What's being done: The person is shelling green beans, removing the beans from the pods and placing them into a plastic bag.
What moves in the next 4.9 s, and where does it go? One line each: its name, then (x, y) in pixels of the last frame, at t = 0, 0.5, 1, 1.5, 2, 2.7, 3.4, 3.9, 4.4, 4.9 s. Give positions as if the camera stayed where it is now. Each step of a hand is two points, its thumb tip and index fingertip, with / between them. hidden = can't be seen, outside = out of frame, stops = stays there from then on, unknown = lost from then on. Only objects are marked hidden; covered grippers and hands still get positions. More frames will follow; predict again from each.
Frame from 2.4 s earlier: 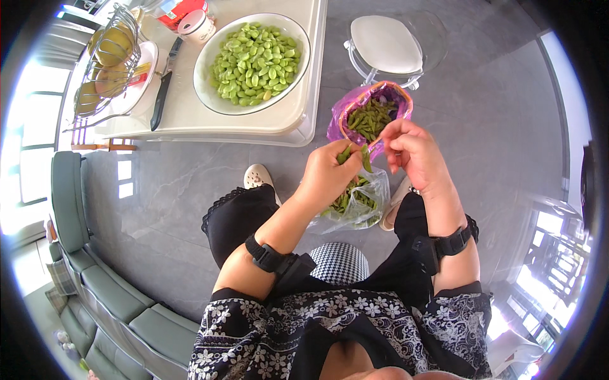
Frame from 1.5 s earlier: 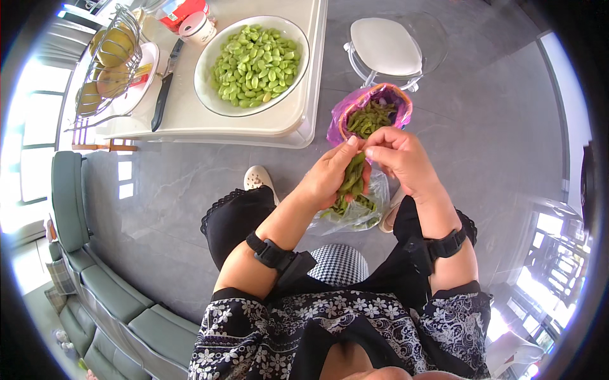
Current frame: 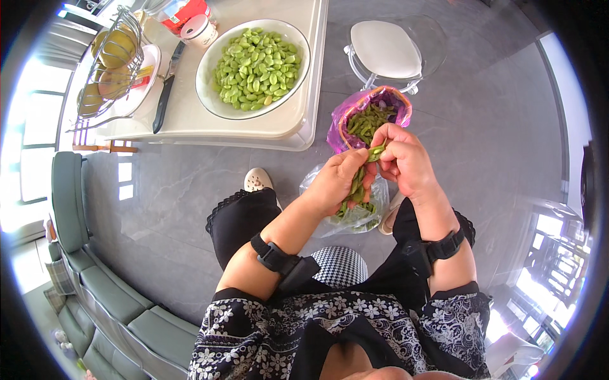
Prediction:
bunch of green bean pods: (357, 184) (349, 189) hidden hidden hidden (345, 173) (343, 168) (343, 174) (351, 181) (349, 180)
green bean pod: (376, 152) (373, 158) (367, 162) (367, 158) (368, 158) (395, 119) hidden hidden hidden hidden
left hand: (365, 148)/(371, 171) (362, 160)/(365, 175) (358, 159)/(359, 170) (355, 160)/(353, 173) (360, 160)/(355, 176) (349, 139)/(357, 157) (340, 137)/(352, 152) (341, 134)/(358, 148) (359, 144)/(365, 156) (357, 144)/(361, 156)
right hand: (387, 152)/(380, 144) (372, 160)/(374, 154) (375, 160)/(363, 154) (372, 155)/(360, 152) (370, 152)/(361, 151) (396, 116)/(395, 125) (308, 16)/(285, 23) (349, 163)/(348, 152) (379, 140)/(372, 135) (376, 152)/(368, 144)

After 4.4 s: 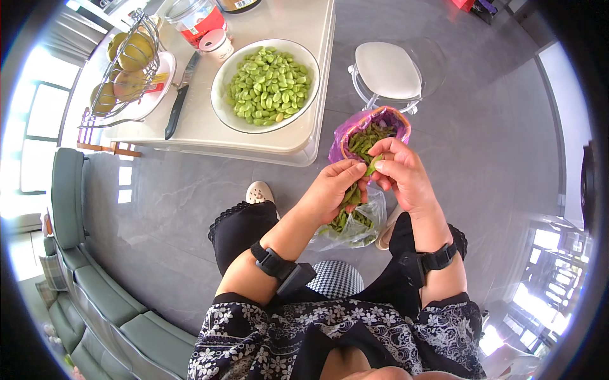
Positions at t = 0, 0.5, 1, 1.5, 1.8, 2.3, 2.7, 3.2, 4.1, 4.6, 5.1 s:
bunch of green bean pods: (352, 195) (351, 194) (355, 196) (352, 198) (351, 197) (351, 192) (348, 181) (354, 187) (355, 190) (356, 196) (360, 199)
green bean pod: hidden hidden hidden hidden hidden hidden hidden (361, 178) (373, 164) stops
left hand: (361, 161)/(366, 172) (359, 161)/(362, 172) (368, 168)/(369, 175) (362, 163)/(366, 175) (362, 163)/(366, 176) (357, 157)/(364, 170) (348, 152)/(361, 163) (356, 158)/(368, 161) (363, 157)/(366, 167) (366, 167)/(370, 174) (371, 167)/(373, 172)
right hand: (379, 158)/(373, 153) (377, 169)/(369, 161) (380, 167)/(374, 159) (375, 173)/(370, 162) (374, 171)/(371, 167) (378, 165)/(373, 160) (366, 170)/(363, 163) (365, 178)/(368, 177) (383, 164)/(380, 157) (379, 170)/(380, 164) (381, 169)/(381, 161)

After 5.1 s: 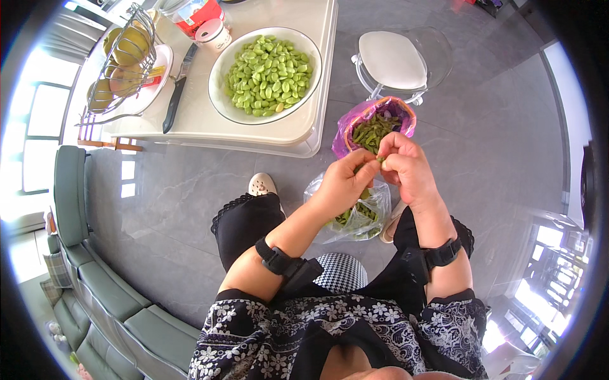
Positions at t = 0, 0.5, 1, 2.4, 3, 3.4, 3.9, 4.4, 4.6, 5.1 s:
bunch of green bean pods: (364, 192) (358, 187) hidden hidden (351, 170) (345, 162) (344, 172) (352, 185) (354, 185) (359, 190)
left hand: (376, 159)/(378, 164) (366, 153)/(370, 163) (363, 151)/(367, 160) (365, 164)/(368, 158) (365, 161)/(365, 159) (359, 157)/(358, 155) (346, 144)/(360, 151) (367, 155)/(372, 160) (369, 155)/(373, 163) (368, 155)/(372, 170)
right hand: (386, 162)/(386, 153) (382, 157)/(376, 150) (391, 150)/(388, 152) (376, 150)/(379, 156) (374, 158)/(373, 153) (376, 157)/(372, 149) (373, 156)/(368, 146) (386, 154)/(381, 146) (388, 159)/(380, 145) (383, 161)/(376, 148)

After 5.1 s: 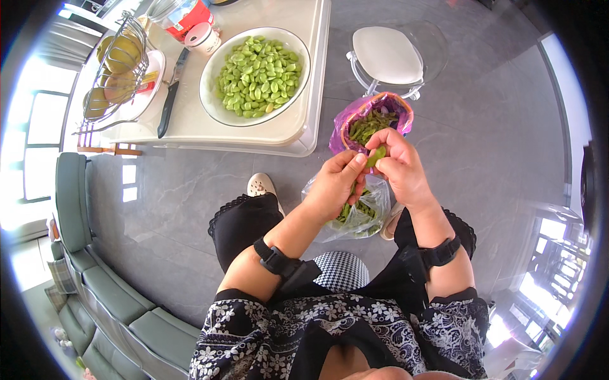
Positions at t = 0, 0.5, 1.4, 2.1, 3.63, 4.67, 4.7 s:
green bean pod: (376, 157) (375, 153) (363, 165) (363, 162) hidden hidden hidden
left hand: (361, 153)/(366, 168) (368, 155)/(370, 170) (358, 171)/(358, 176) (353, 164)/(355, 172) (365, 154)/(365, 168) stops
right hand: (377, 158)/(369, 145) (380, 156)/(371, 145) (367, 164)/(365, 164) (376, 157)/(366, 153) (379, 161)/(373, 149) (382, 158)/(377, 145) (383, 158)/(379, 144)

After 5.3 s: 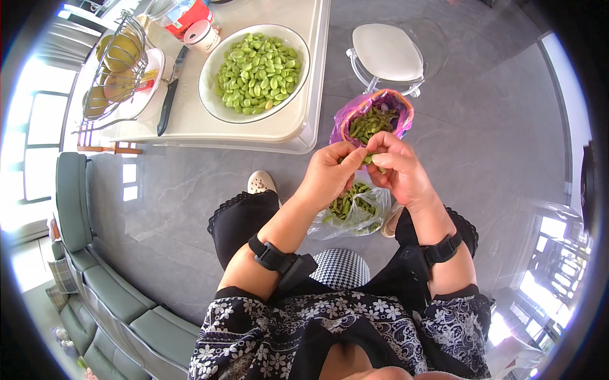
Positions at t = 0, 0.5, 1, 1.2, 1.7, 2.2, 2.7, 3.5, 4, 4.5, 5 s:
bunch of green bean pods: (342, 161) (344, 168) (345, 173) (347, 174) (352, 174) (350, 182) (354, 183) (349, 177) (346, 174) (348, 178) (346, 181)
green bean pod: hidden hidden hidden hidden (354, 180) (376, 156) (376, 148) (366, 163) hidden hidden hidden
green bean pod: hidden hidden hidden hidden hidden hidden hidden hidden hidden (356, 164) (369, 150)
handful of shelled green beans: (383, 169) (383, 169) (397, 149) hidden hidden hidden (389, 159) (393, 151) (395, 147) (383, 161) (390, 150)
left hand: (359, 147)/(361, 163) (358, 150)/(357, 166) (343, 133)/(363, 150) (342, 130)/(365, 147) (345, 132)/(365, 147) (366, 150)/(366, 163) (368, 147)/(371, 157) (359, 159)/(357, 168) (343, 133)/(367, 149) (351, 134)/(371, 151) (359, 140)/(370, 159)
right hand: (376, 155)/(373, 148) (376, 155)/(364, 153) (387, 129)/(382, 128) (370, 153)/(368, 153) (363, 168)/(365, 170) (380, 156)/(378, 148) (381, 148)/(379, 141) (372, 159)/(363, 156) (389, 134)/(380, 124) (368, 164)/(367, 164) (373, 151)/(371, 151)

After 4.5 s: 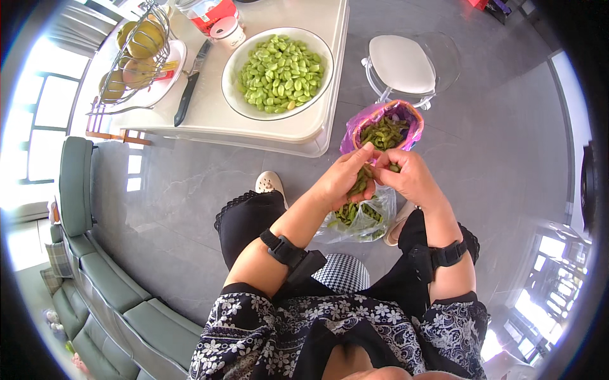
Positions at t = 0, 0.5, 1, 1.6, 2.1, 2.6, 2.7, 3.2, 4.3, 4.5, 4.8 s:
bunch of green bean pods: (360, 182) (358, 186) (361, 186) (362, 187) (358, 185) (359, 187) (358, 183) (356, 162) (361, 183) hidden hidden
green bean pod: (368, 170) (382, 157) (386, 156) (387, 160) (379, 165) (381, 159) (381, 163) (377, 158) (369, 164) (366, 153) (364, 137)
handful of shelled green beans: (394, 168) (402, 158) (404, 176) (404, 179) (400, 176) (396, 174) (394, 175) (392, 174) (405, 137) (343, 63) hidden
left hand: (366, 140)/(383, 158) (373, 146)/(382, 166) (377, 158)/(380, 167) (375, 158)/(375, 168) (368, 159)/(369, 170) (372, 157)/(373, 164) (374, 159)/(374, 164) (371, 161)/(369, 161) (366, 151)/(363, 159) (364, 150)/(362, 156) (363, 143)/(363, 145)
right hand: (380, 170)/(378, 170) (385, 158)/(384, 158) (392, 157)/(391, 156) (393, 160)/(391, 159) (386, 163)/(386, 160) (389, 156)/(388, 155) (386, 157)/(386, 155) (385, 155)/(384, 155) (408, 109)/(393, 111) (343, 35)/(323, 39) (289, 27)/(289, 17)

